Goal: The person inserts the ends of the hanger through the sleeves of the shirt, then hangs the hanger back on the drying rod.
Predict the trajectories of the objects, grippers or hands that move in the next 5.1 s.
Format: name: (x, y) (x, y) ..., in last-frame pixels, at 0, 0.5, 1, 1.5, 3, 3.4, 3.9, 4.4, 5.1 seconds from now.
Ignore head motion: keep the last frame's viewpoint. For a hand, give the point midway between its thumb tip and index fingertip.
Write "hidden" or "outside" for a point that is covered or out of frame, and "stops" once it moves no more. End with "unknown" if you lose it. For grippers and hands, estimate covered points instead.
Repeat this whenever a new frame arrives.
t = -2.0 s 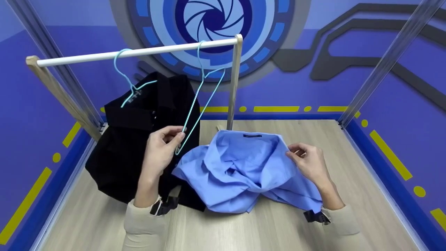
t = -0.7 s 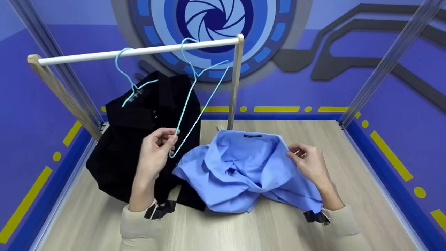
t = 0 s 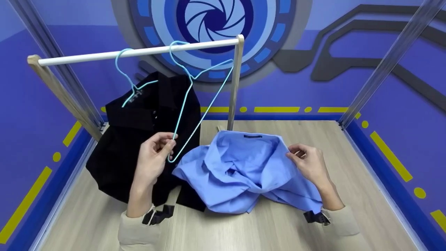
turquoise wire hanger: (197, 96) (196, 95) (194, 100) (192, 107) (182, 130) (182, 133) (186, 137) (198, 141) (210, 146)
left hand: (179, 142) (177, 143) (171, 148) (165, 151) (144, 171) (138, 175) (138, 177) (149, 176) (160, 174)

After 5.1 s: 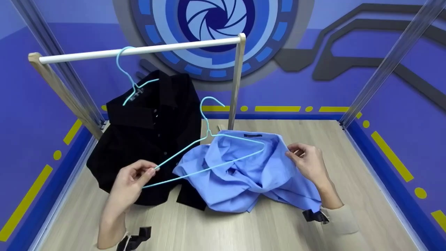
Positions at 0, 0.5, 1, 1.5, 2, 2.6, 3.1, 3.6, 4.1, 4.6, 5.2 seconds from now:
turquoise wire hanger: (210, 145) (220, 147) (226, 147) (234, 146) (243, 146) (249, 148) (252, 149) (256, 151) (260, 152) (261, 153) (264, 155)
left hand: (161, 173) (170, 172) (178, 169) (186, 167) (196, 167) (203, 167) (207, 166) (211, 167) (216, 167) stops
right hand: (288, 153) (287, 153) (287, 154) (284, 154) (282, 155) (279, 155) (276, 156) (273, 156) (269, 157) (270, 157) (272, 150)

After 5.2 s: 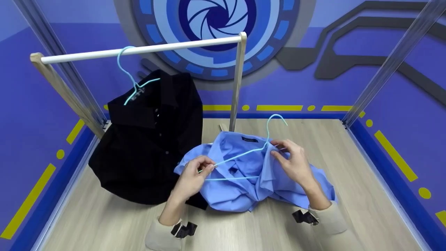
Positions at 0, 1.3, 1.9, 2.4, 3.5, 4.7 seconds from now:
turquoise wire hanger: (265, 154) (268, 152) (272, 152) (273, 150) (278, 147) (279, 146)
left hand: (218, 168) (215, 161) (209, 156) (214, 158) (208, 156) (208, 159)
right hand: (273, 149) (276, 149) (279, 147) (281, 147) (286, 145) (286, 143)

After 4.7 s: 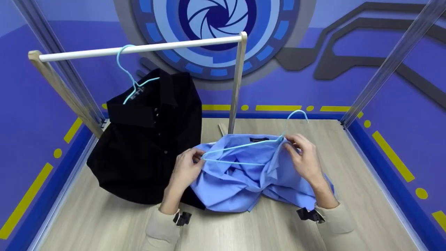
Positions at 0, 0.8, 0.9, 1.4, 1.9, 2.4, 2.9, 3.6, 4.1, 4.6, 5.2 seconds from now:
turquoise wire hanger: (279, 146) (280, 145) (279, 145) (279, 144) (278, 145) (276, 145) (275, 145) (275, 144) (275, 144) (270, 146) (265, 150)
left hand: (207, 159) (201, 152) (201, 152) (199, 150) (200, 149) (202, 150) (212, 158) (225, 169) (218, 158) (216, 152) (220, 156)
right hand: (286, 143) (287, 141) (288, 141) (288, 140) (286, 140) (285, 141) (283, 142) (284, 142) (284, 141) (280, 143) (275, 145)

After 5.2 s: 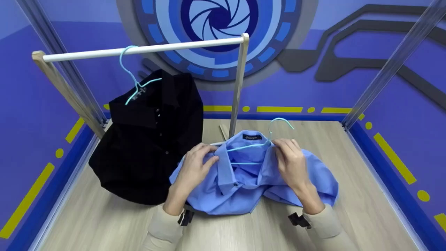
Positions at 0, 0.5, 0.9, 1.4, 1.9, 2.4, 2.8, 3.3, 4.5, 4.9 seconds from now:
turquoise wire hanger: (266, 151) (260, 153) (256, 154) (255, 155) (248, 153) (242, 152) (242, 153) (243, 153) (236, 152) (233, 150)
left hand: (221, 156) (225, 156) (227, 158) (226, 158) (220, 157) (215, 157) (215, 160) (210, 164) (202, 166) (198, 165)
right hand: (276, 146) (269, 149) (265, 150) (265, 150) (268, 150) (272, 149) (272, 150) (274, 149) (276, 150) (282, 149)

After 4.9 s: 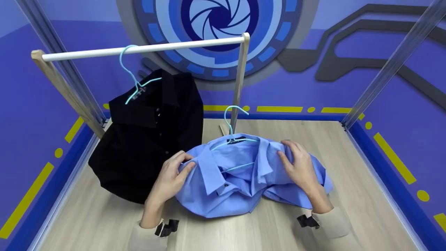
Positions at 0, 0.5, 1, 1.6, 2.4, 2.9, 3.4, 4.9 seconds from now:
turquoise wire hanger: (233, 150) (229, 148) (221, 143) (211, 138) (198, 135) (194, 132) (184, 129) (170, 123)
light blue collared shirt: (247, 176) (245, 175) (240, 172) (234, 169) (227, 166) (224, 164) (219, 161) (210, 154)
left hand: (198, 165) (194, 164) (187, 162) (178, 161) (168, 162) (164, 163) (158, 163) (146, 162)
right hand: (282, 149) (291, 149) (294, 153) (294, 154) (293, 167) (287, 167) (284, 165) (268, 175)

